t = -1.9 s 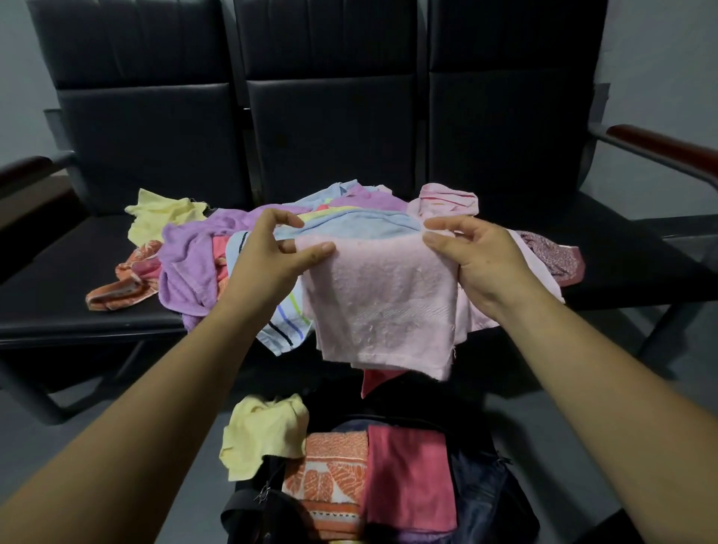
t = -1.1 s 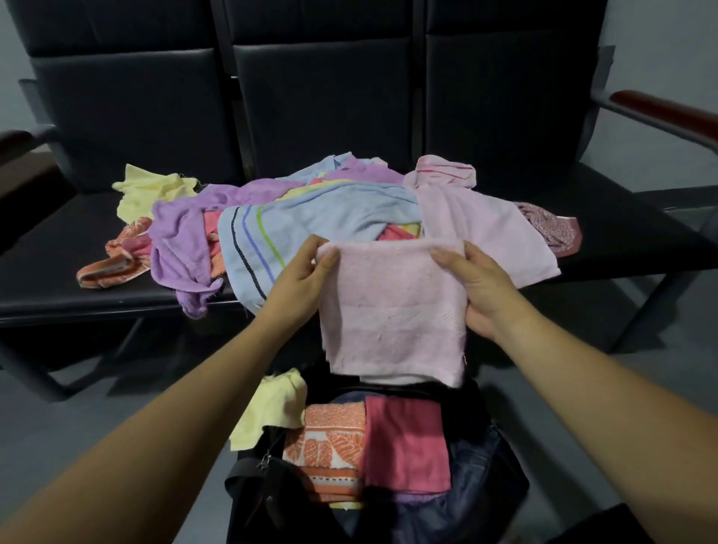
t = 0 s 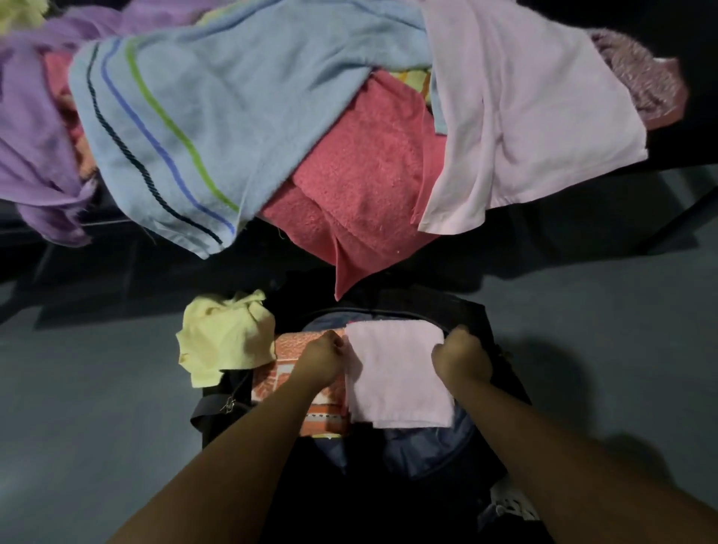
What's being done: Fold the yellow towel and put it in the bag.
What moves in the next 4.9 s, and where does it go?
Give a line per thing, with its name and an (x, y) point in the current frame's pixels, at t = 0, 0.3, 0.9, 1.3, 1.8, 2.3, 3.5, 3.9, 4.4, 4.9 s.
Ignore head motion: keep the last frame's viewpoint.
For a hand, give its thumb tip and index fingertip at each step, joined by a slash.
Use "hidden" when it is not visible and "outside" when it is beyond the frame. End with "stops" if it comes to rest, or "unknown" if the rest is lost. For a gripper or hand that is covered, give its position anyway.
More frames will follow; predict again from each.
light pink towel: (397, 374) (443, 482) stops
yellow towel: (227, 337) (227, 337) (220, 322) (193, 319) outside hidden hidden hidden hidden hidden
left hand: (342, 351)/(339, 350) (268, 325)/(270, 329) (238, 335)/(225, 339) (184, 287)/(183, 297) unknown
right hand: (446, 346)/(458, 338) (325, 321)/(333, 322) (244, 333)/(255, 330) (233, 280)/(233, 278) unknown

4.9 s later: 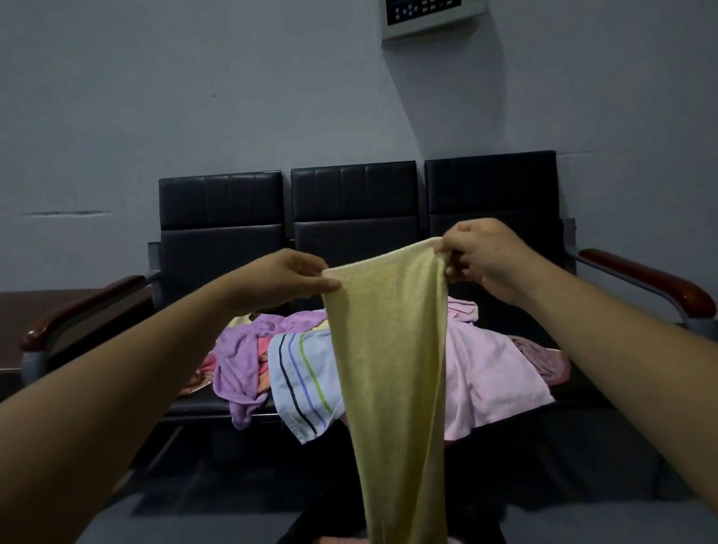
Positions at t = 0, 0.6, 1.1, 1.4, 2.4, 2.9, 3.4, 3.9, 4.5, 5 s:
yellow towel: (395, 387) (394, 385) (382, 361) (410, 361) (370, 394) (398, 372) (362, 408) (356, 400) (361, 391) (365, 394)
left hand: (346, 285)/(339, 293) (342, 258)/(341, 258) (346, 271)/(351, 272) (382, 346)/(386, 342) (359, 291)/(380, 297) (375, 362)/(383, 356) (351, 343)/(368, 349) (331, 340)/(339, 329) (324, 332)/(328, 328) (319, 333)/(321, 327)
right hand: (435, 250)/(442, 253) (432, 249)/(432, 242) (409, 205)/(406, 202) (421, 194)/(410, 191) (409, 328)/(395, 349) (381, 297)/(378, 299) (393, 323)/(387, 325) (385, 335)/(381, 335) (402, 317)/(400, 313) (406, 317)/(402, 316)

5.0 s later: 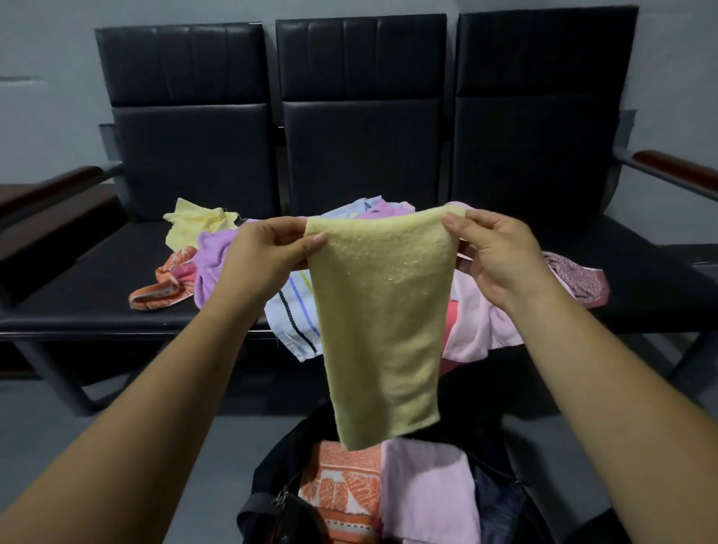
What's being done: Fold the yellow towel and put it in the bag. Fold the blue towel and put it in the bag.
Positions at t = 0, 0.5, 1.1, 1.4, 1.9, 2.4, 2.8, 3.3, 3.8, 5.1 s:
yellow towel: (384, 320) (377, 304) (385, 322) (366, 319) (372, 323) (381, 333) (379, 330) (364, 331) (349, 404) (342, 455)
left hand: (323, 238)/(325, 231) (341, 232)/(344, 219) (365, 291)/(379, 287) (340, 240)/(348, 236) (327, 264)/(333, 263) (341, 287)/(345, 274) (337, 260)/(304, 250) (330, 302)/(324, 291) (314, 375)/(302, 379) (311, 413)/(304, 418)
right hand: (444, 220)/(438, 219) (403, 239)/(405, 209) (405, 230)/(411, 213) (403, 255)/(394, 256) (420, 265)/(417, 249) (419, 277)/(412, 266) (418, 259)/(421, 253) (418, 298)/(411, 287) (380, 369)/(382, 368) (380, 415)/(382, 419)

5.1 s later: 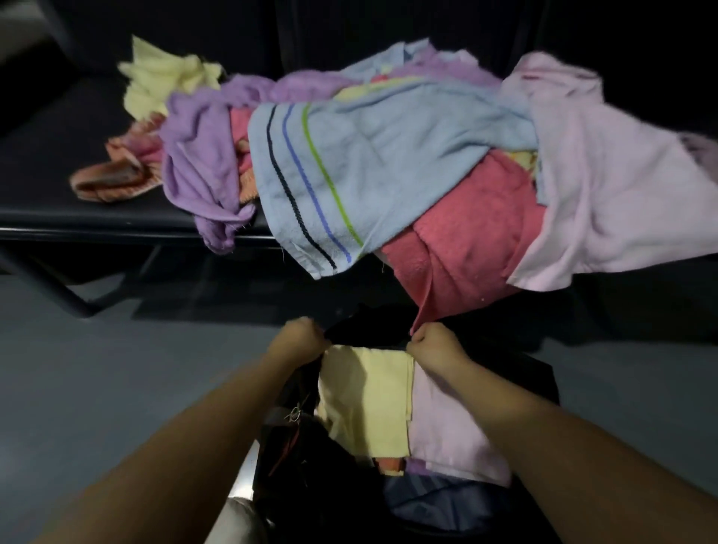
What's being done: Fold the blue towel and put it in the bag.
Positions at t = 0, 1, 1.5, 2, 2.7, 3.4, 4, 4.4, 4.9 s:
blue striped towel: (370, 168) (370, 168) (392, 101) (471, 46) (573, 217) (549, 308) (476, 266) (440, 295) (546, 320)
left hand: (329, 340)/(320, 344) (357, 199)/(349, 189) (328, 73)/(324, 85) (320, 46)/(330, 53) unknown
right hand: (412, 346)/(414, 351) (443, 158)/(447, 147) outside/(504, 7) outside unknown

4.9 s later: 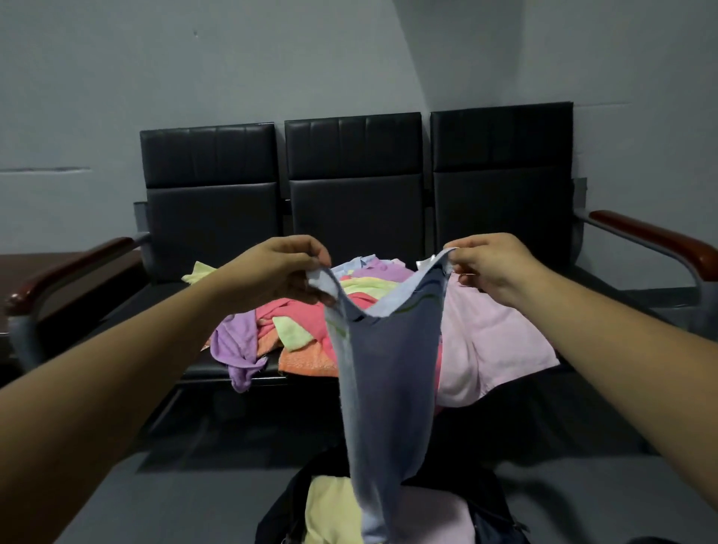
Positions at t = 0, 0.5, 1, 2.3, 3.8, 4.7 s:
blue striped towel: (387, 381) (378, 395) (382, 390) (385, 358) (383, 339) (399, 354)
left hand: (318, 268)/(327, 269) (366, 266)/(361, 275) (335, 321)/(322, 321) (377, 271)/(385, 267) (365, 286)/(373, 285) (379, 323)/(381, 329)
right hand: (449, 260)/(445, 254) (379, 274)/(379, 276) (422, 283)/(424, 285) (401, 220)/(391, 220) (407, 266)/(389, 278) (402, 281)/(392, 278)

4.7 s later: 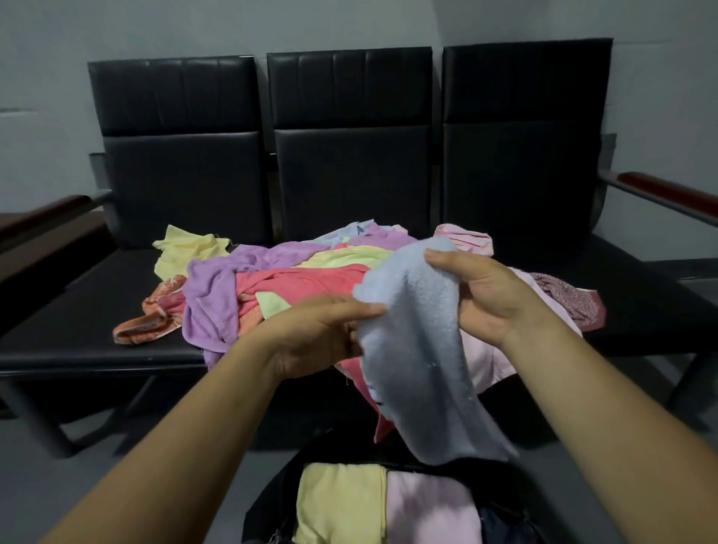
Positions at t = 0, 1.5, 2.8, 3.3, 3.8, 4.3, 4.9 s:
blue striped towel: (417, 353) (386, 338) (431, 373) (423, 355) (384, 347) (397, 365) (403, 365)
left hand: (392, 313)/(392, 319) (338, 264)/(339, 262) (388, 325)/(407, 313) (392, 304)/(401, 296) (340, 281)/(352, 283) (353, 290)/(337, 295) (358, 322)/(365, 318)
right hand: (423, 256)/(407, 251) (441, 260)/(434, 254) (438, 265)/(438, 251) (440, 266)/(444, 268) (412, 300)/(429, 260) (427, 300)/(437, 262) (438, 353)/(444, 343)

